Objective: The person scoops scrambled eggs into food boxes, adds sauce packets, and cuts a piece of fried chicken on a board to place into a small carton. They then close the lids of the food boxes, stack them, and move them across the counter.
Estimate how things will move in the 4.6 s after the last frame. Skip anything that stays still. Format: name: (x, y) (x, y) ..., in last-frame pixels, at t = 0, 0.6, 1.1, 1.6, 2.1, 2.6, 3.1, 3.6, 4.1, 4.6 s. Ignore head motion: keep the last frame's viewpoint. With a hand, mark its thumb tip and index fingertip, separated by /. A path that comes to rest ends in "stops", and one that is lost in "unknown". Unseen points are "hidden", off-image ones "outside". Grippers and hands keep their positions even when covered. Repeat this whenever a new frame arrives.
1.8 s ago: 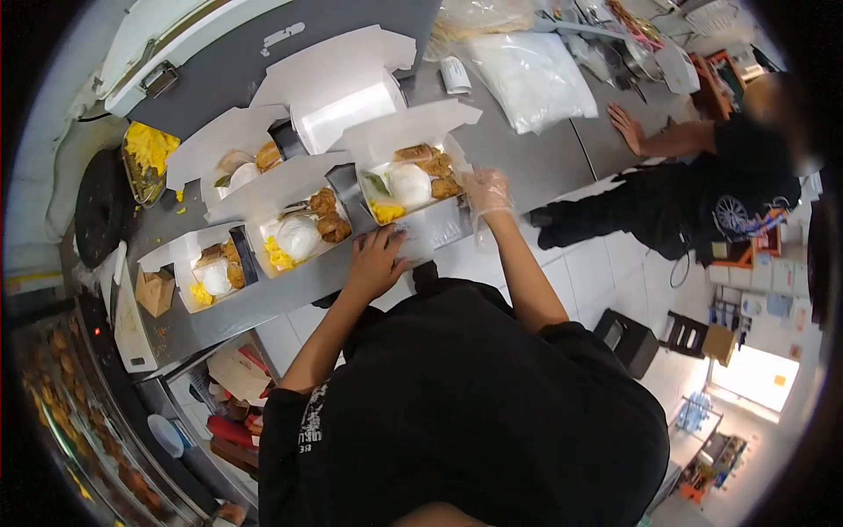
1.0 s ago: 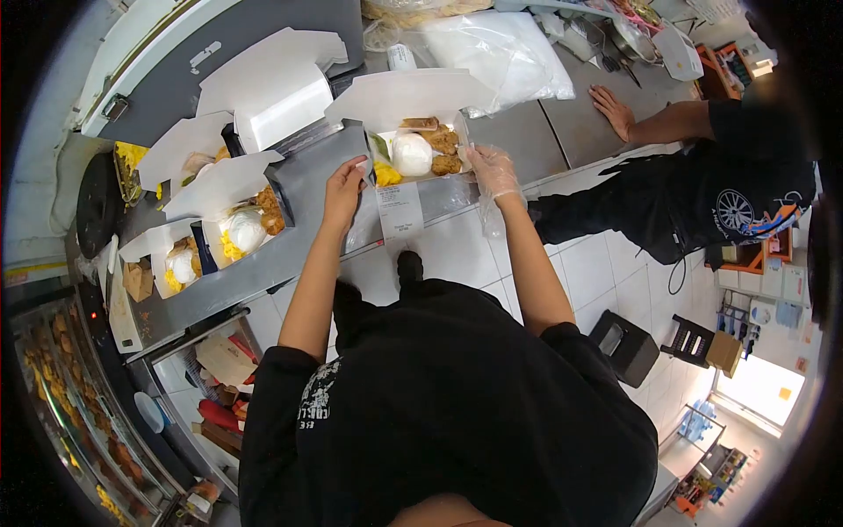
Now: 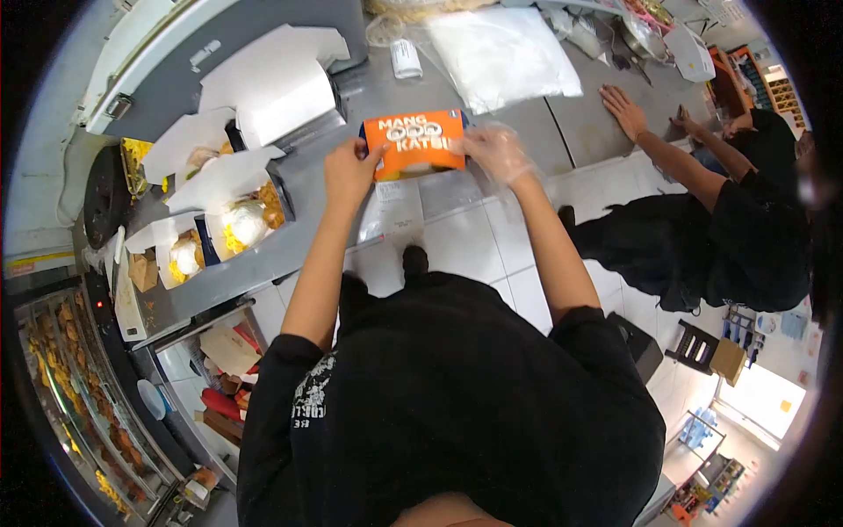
orange Mang Katsu food box: (414, 144) (418, 144) (418, 154) (418, 149) (383, 152) (368, 150) stops
orange Mang Katsu food box: (248, 219) (248, 219) (248, 219) (248, 219) (248, 219) (252, 214) (284, 205) (290, 202) (284, 209) (279, 204)
white paper receipt: (400, 211) (400, 211) (400, 211) (400, 211) (381, 209) (375, 206) stops
left hand: (376, 151)/(365, 142) (371, 136)/(363, 157) (388, 160)/(387, 127) (393, 179)/(399, 134) (328, 212)/(306, 190) (233, 242)/(219, 235) (252, 218)/(249, 222) (247, 211)/(252, 215) (251, 215)/(246, 205) (271, 238)/(262, 193)
right hand: (469, 157)/(469, 144) (454, 132)/(464, 128) (445, 154)/(431, 122) (446, 174)/(418, 144) (388, 158)/(389, 124) (253, 183)/(240, 170) (300, 201)/(313, 178) (298, 191)/(328, 169) (307, 186)/(316, 169) (309, 228)/(277, 198)

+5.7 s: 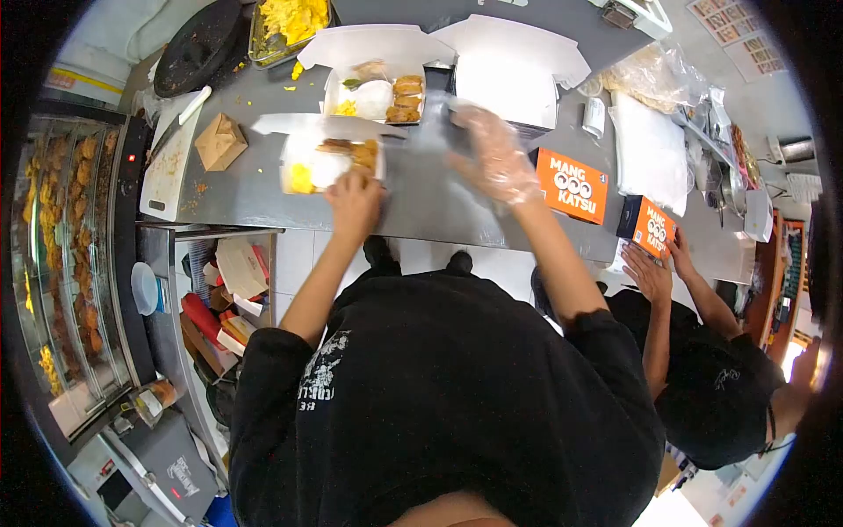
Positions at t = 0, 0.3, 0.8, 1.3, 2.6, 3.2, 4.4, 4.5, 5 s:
orange Mang Katsu food box: (332, 162) (406, 177) (415, 188) (416, 185) (419, 185) (579, 170) (588, 179) stops
orange Mang Katsu food box: (375, 96) (375, 96) (375, 96) (375, 96) (375, 96) (375, 96) (398, 175) stops
left hand: (379, 194)/(376, 180) (372, 172)/(357, 147) (376, 182)/(364, 164) (368, 171)/(365, 182) (399, 213)/(387, 150) (320, 111)/(309, 107) (353, 162)/(339, 154) (355, 163)/(344, 156) (369, 163)/(342, 151)
right hand: (453, 157)/(455, 107) (457, 202)/(444, 170) (450, 194)/(469, 176) (454, 190)/(471, 174) (421, 219)/(415, 168) (580, 216)/(592, 162) (437, 208)/(449, 184) (431, 200)/(441, 183) (451, 189)/(457, 185)

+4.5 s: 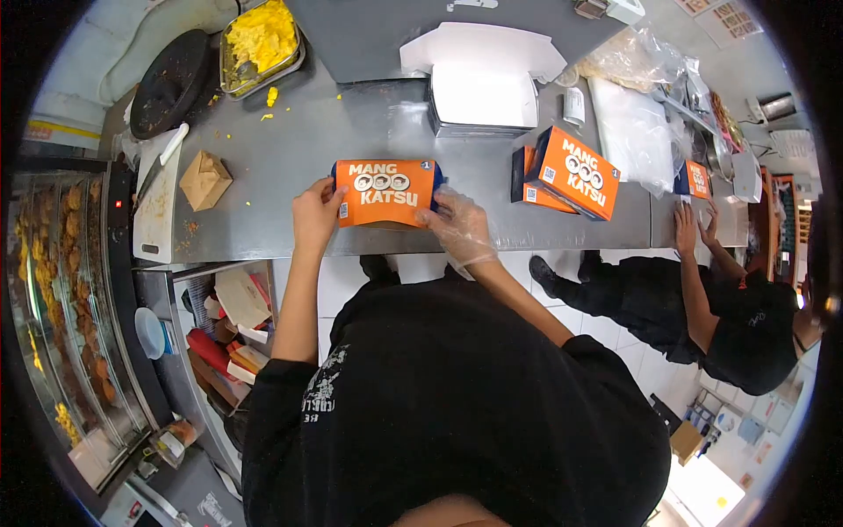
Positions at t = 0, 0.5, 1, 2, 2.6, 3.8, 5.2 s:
orange Mang Katsu food box: (385, 191) (385, 189) (385, 189) (389, 193) (393, 196) (389, 200) (646, 202)
small brown paper carton: (204, 180) (204, 180) (204, 180) (204, 180) (204, 180) (204, 180) (621, 166)
left hand: (343, 187)/(330, 181) (356, 186)/(327, 176) (356, 186)/(328, 177) (346, 193)/(342, 183) (347, 193)/(347, 203) (350, 207)/(319, 158) (648, 198)/(655, 150)
right hand: (423, 216)/(431, 197) (441, 199)/(446, 194) (439, 211)/(438, 203) (421, 187)/(436, 166) (428, 177)/(441, 185) (414, 230)/(389, 193) (663, 228)/(671, 218)

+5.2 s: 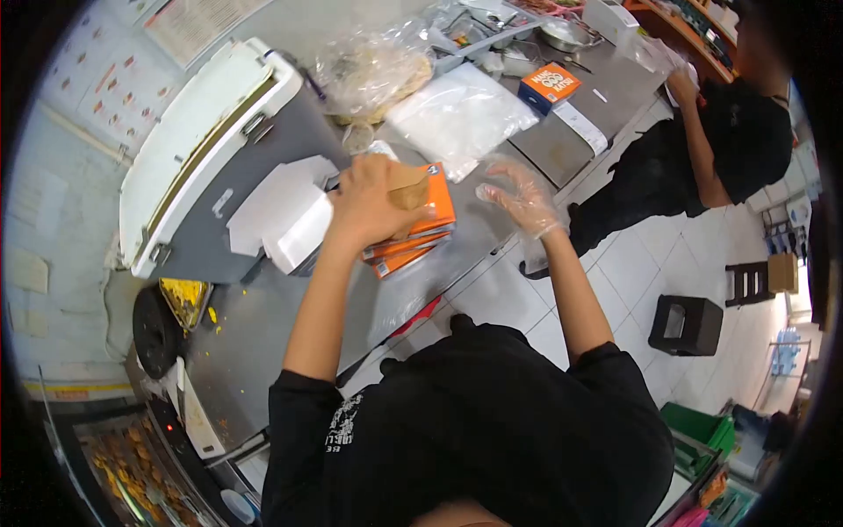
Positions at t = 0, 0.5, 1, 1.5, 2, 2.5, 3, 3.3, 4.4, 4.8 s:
orange Mang Katsu food box: (406, 254) (404, 255) (482, 231) (532, 174) stops
orange Mang Katsu food box: (410, 240) (402, 237) (485, 209) (535, 156) stops
orange Mang Katsu food box: (419, 207) (399, 211) (492, 182) (540, 132) stops
small brown paper carton: (404, 188) (458, 94) stops
left hand: (414, 203)/(384, 161) (329, 232)/(354, 223) (433, 198)/(455, 198) (510, 136)/(508, 148) (552, 254)/(544, 199) (484, 196)/(467, 159) (387, 178)/(352, 147) (191, 267)/(284, 80) outside (474, 327)/(505, 335)
right hand: (484, 193)/(490, 172) (432, 179)/(432, 162) (536, 136)/(515, 141) (571, 109)/(575, 115) (592, 176)/(620, 165) (470, 225)/(484, 196) (463, 294)/(459, 284) (786, 289)/(760, 220) unknown

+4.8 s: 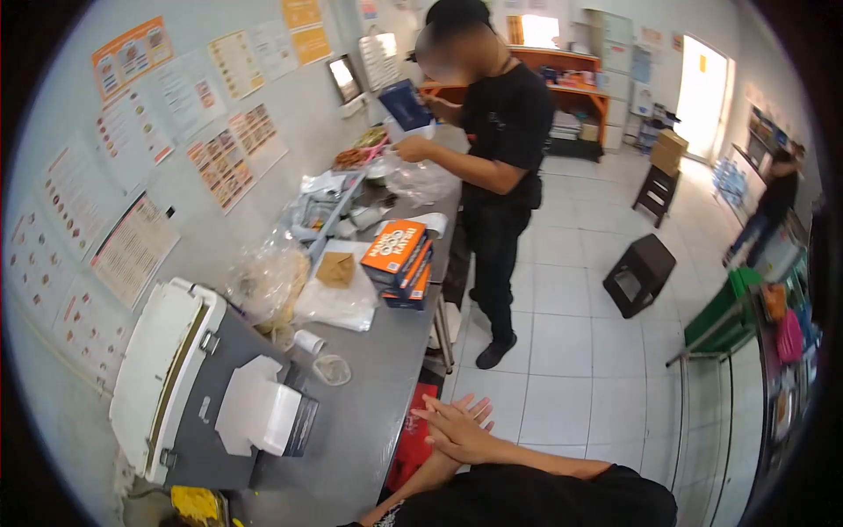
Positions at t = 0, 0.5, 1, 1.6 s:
left hand: (428, 402)/(455, 392) (567, 443)/(576, 434) (611, 384)/(610, 373) (487, 358)/(484, 368)
right hand: (432, 434)/(421, 408) (557, 437)/(556, 435) (623, 375)/(602, 376) (600, 404)/(605, 404)

